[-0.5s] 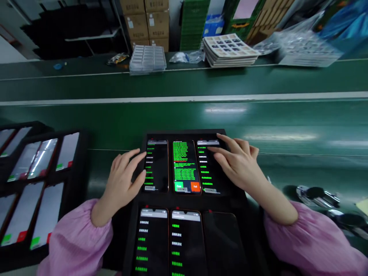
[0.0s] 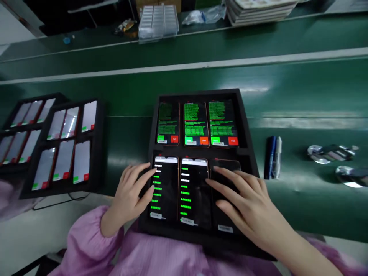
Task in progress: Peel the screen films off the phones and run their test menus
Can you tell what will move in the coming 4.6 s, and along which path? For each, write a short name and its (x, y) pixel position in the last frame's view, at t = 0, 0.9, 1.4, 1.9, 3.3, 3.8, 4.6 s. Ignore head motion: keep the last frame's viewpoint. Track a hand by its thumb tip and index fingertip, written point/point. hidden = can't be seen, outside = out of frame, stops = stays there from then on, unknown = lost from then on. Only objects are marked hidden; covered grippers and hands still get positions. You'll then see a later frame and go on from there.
left hand: (149, 185)/(155, 171) (151, 208)/(159, 197) (151, 185)/(159, 173) (160, 129)/(164, 124) (136, 222)/(149, 213) (147, 205)/(158, 194) (140, 194)/(147, 179)
right hand: (218, 201)/(207, 183) (197, 206)/(191, 190) (208, 185)/(202, 170) (204, 141)/(204, 128) (189, 248)/(186, 225) (201, 219)/(195, 201) (210, 210)/(203, 194)

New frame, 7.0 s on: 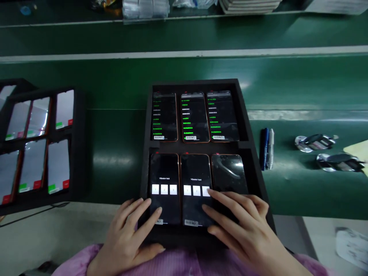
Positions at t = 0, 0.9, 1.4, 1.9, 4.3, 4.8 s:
left hand: (159, 241)/(159, 210) (169, 243)/(163, 206) (180, 230)/(172, 194) (177, 230)/(170, 190) (146, 210)/(160, 205) (148, 216)/(158, 203)
right hand: (210, 220)/(204, 207) (208, 206)/(203, 196) (206, 207)/(200, 194) (228, 204)/(218, 186) (238, 123)/(227, 123) unknown

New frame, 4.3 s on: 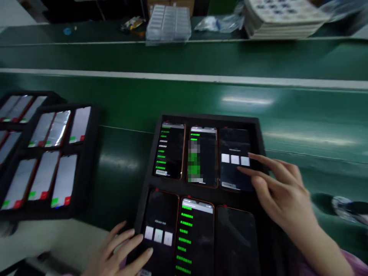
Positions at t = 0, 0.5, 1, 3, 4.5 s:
left hand: (135, 255)/(151, 251) (135, 262)/(149, 250) outside/(170, 240) (131, 264)/(146, 247) (141, 262)/(153, 252)

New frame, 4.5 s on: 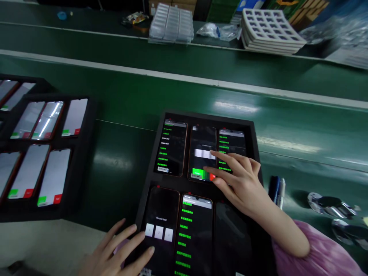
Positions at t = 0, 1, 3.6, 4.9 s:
left hand: (142, 260)/(153, 251) (163, 146)/(167, 140) (163, 165)/(166, 152) (132, 229)/(143, 210)

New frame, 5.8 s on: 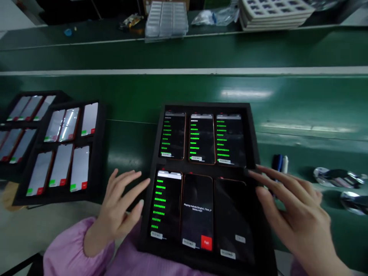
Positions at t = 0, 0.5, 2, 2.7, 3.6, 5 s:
left hand: (139, 195)/(151, 178) (159, 149)/(167, 141) (160, 158)/(167, 146) (159, 183)/(156, 161) (157, 186)/(164, 178) (140, 232)/(151, 226)
right hand: (254, 186)/(244, 169) (244, 160)/(237, 152) (239, 166)/(230, 158) (249, 196)/(250, 174) (227, 196)/(221, 190) outside/(186, 243)

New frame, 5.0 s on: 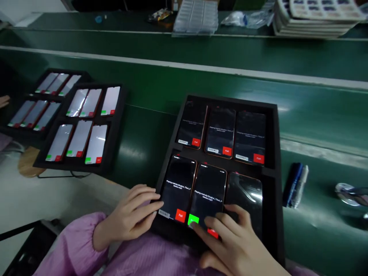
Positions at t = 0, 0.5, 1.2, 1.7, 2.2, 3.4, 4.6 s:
left hand: (150, 209)/(162, 205) (152, 224)/(161, 213) (188, 141)/(191, 124) (180, 140)/(186, 126) (178, 143)/(183, 130) (219, 114)/(224, 110) (187, 116)/(190, 111)
right hand: (202, 261)/(196, 226) (261, 210)/(240, 198) (270, 161)/(248, 154) (257, 155)/(242, 152) (229, 152)/(221, 146) (271, 111)/(250, 117) (220, 116)/(213, 118)

